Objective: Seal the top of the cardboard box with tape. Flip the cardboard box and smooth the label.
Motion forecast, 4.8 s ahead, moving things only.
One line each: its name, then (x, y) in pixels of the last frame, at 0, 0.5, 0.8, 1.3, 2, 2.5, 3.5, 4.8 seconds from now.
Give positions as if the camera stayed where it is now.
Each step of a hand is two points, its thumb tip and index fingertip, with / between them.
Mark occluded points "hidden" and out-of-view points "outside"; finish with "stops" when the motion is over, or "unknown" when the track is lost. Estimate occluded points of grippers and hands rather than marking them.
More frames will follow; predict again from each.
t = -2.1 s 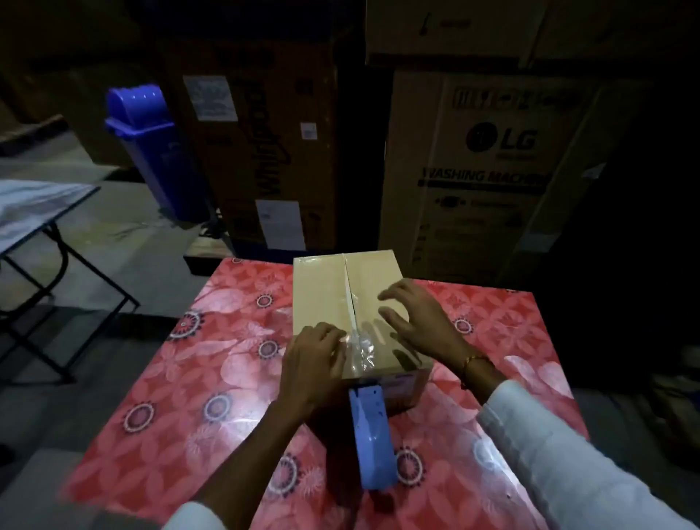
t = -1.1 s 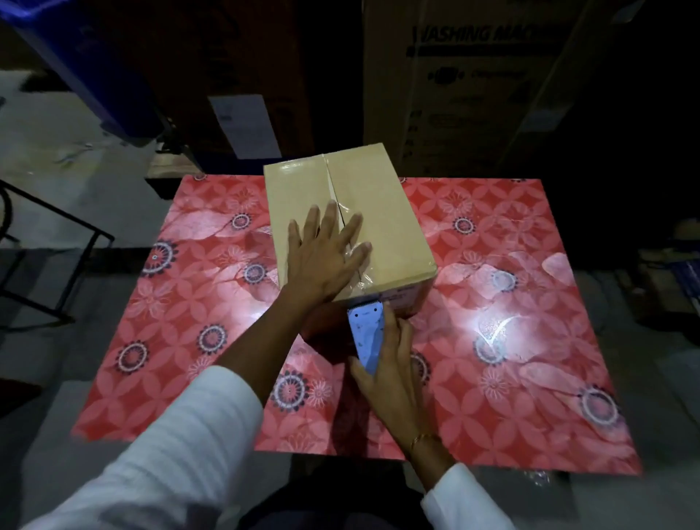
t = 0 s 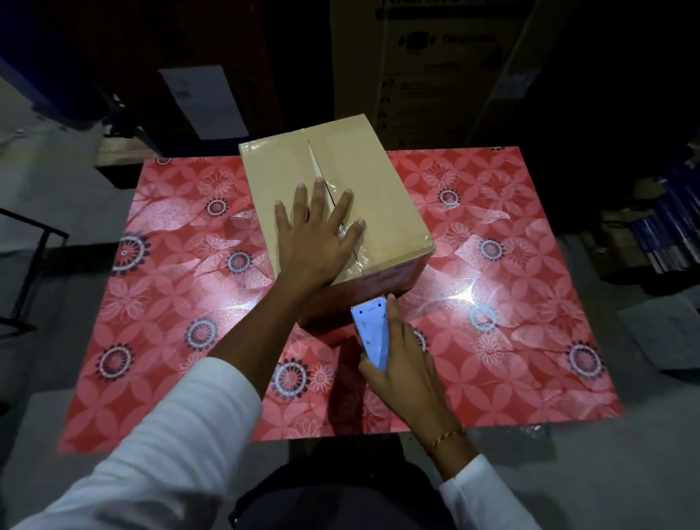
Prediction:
blue tape dispenser with clear tape roll: (375, 341) (375, 342) (409, 384) (439, 346) (501, 314) (501, 314) hidden hidden
left hand: (357, 220)/(345, 189) (357, 221)/(344, 189) (358, 221)/(346, 190) (413, 277)/(406, 263) (477, 306)/(469, 301) (423, 310)/(425, 307) (247, 173)/(227, 200) (312, 108)/(290, 137)
right hand: (362, 358)/(394, 294) (361, 340)/(389, 285) (394, 382)/(417, 339) (449, 326)/(440, 316) (508, 292)/(496, 291) (492, 277)/(492, 266) (392, 149)/(399, 131) (339, 107)/(364, 126)

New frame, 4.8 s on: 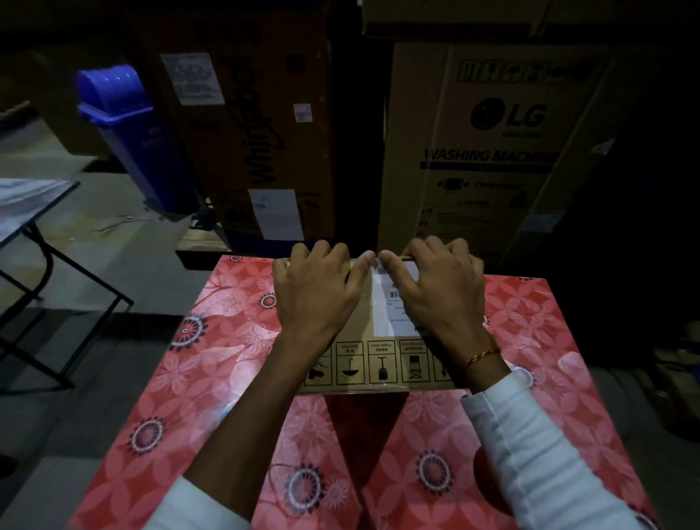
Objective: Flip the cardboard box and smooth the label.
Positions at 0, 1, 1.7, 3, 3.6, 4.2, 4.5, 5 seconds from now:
brown cardboard box: (370, 326) (366, 323) (370, 324) (376, 340) (380, 357) (349, 370) (302, 347) (266, 330)
left hand: (366, 253)/(346, 267) (341, 243)/(338, 254) (340, 245)/(337, 247) (359, 275)/(346, 267) (316, 286)/(308, 268) (264, 316)/(294, 329) (217, 317)/(242, 311) (191, 350)/(198, 330)
right hand: (386, 254)/(404, 264) (389, 255)/(389, 260) (366, 255)/(363, 255) (374, 275)/(400, 277) (424, 278)/(427, 272) (425, 321)/(417, 313) (356, 344)/(365, 324) (287, 368)/(315, 332)

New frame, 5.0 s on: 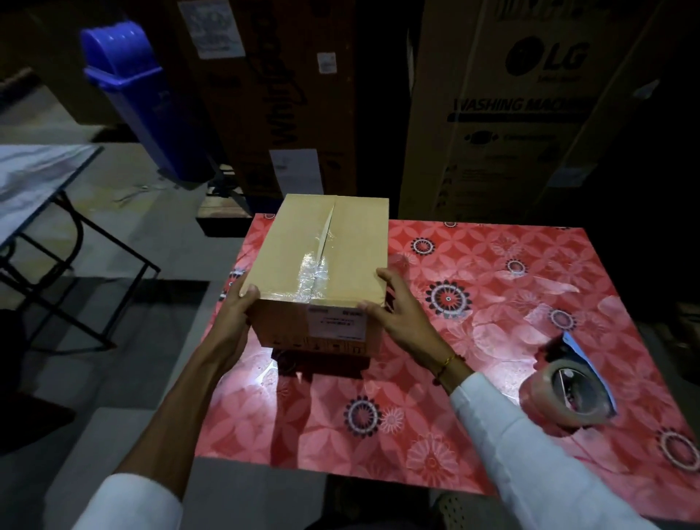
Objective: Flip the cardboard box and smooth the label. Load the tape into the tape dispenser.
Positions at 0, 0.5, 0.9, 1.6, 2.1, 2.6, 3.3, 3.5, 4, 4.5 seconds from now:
blue tape dispenser with clear tape roll: (572, 386) (572, 386) (572, 386) (587, 383) (578, 381) (543, 406) (557, 412) (555, 409) (557, 423) (556, 427)
left hand: (257, 291)/(260, 273) (266, 309)/(267, 301) (406, 336)/(413, 314) (515, 368)/(513, 361) (525, 359)/(522, 357) (515, 377)/(515, 373) (532, 380)/(519, 376) (539, 373)/(530, 371) (552, 386)/(532, 381) (525, 366)/(525, 374)
right hand: (356, 301)/(373, 272) (369, 319)/(382, 286) (441, 324)/(445, 311) (587, 389)/(583, 354) (558, 378)/(552, 363) (530, 400)/(519, 375) (524, 366)/(534, 365) (527, 360)/(532, 362) stops

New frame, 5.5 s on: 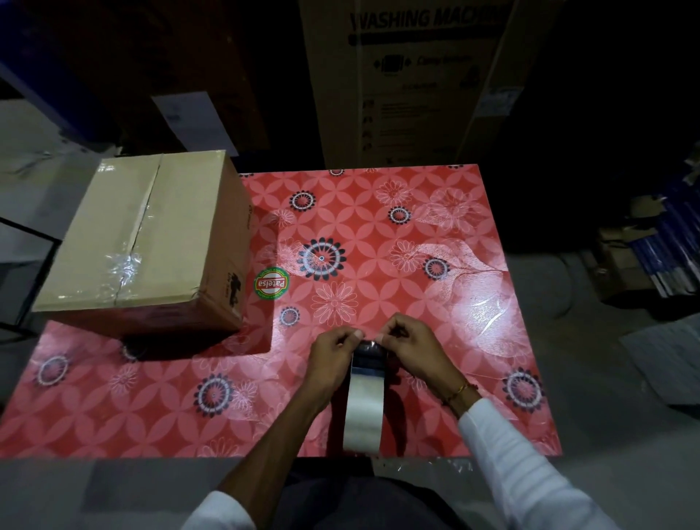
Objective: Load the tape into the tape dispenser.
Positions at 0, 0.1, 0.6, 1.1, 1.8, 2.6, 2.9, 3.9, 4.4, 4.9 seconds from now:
left hand: (358, 331)/(368, 334) (357, 330)/(366, 334) (359, 331)/(366, 339) (358, 328)/(352, 340) (359, 327)/(355, 337) (353, 340)/(358, 339) (357, 339)/(359, 341) (361, 335)/(362, 340) (360, 336)/(362, 342) (373, 332)/(369, 342)

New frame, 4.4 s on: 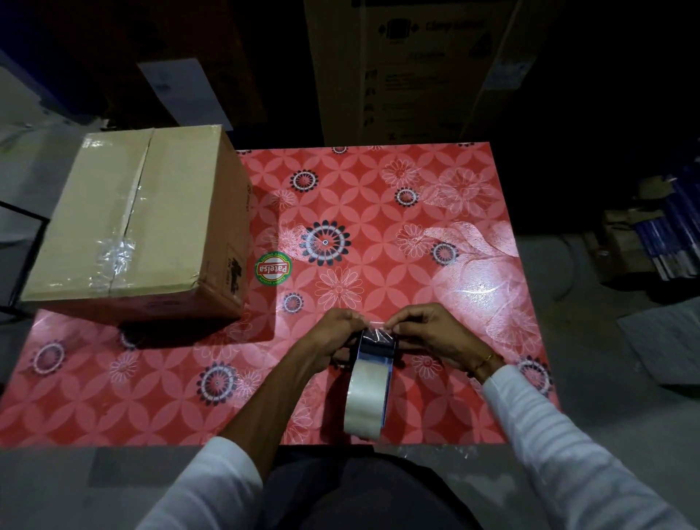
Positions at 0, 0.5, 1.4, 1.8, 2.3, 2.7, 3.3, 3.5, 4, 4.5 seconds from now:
blue tape dispenser with clear tape roll: (370, 385) (370, 385) (375, 384) (372, 387) (371, 386) (371, 384) (378, 384) (373, 383) (371, 377) (383, 377)
left hand: (366, 323)/(368, 330) (380, 320)/(375, 330) (371, 325)/(371, 326) (385, 331)/(379, 333) (377, 325)/(375, 333) (379, 325)/(375, 335) (380, 326)/(378, 334) (377, 321)/(380, 328) (372, 310)/(374, 323) (369, 303)/(373, 312)
right hand: (394, 329)/(386, 328) (393, 329)/(385, 327) (385, 322)/(386, 329) (386, 317)/(388, 325) (382, 323)/(383, 330) (384, 320)/(383, 331) (388, 323)/(390, 337) (384, 321)/(385, 333) (384, 316)/(383, 318) (381, 313)/(386, 323)

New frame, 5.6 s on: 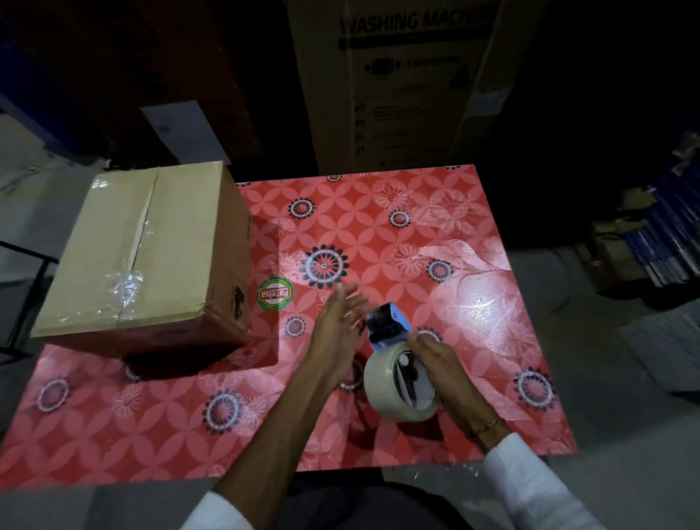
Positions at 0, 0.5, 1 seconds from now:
blue tape dispenser with clear tape roll: (398, 369) (415, 342) (407, 337)
left hand: (345, 287)/(362, 289) (408, 316)/(397, 293) (406, 315)/(394, 294)
right hand: (405, 329)/(394, 354) (419, 306)/(406, 319) (416, 305)/(415, 324)

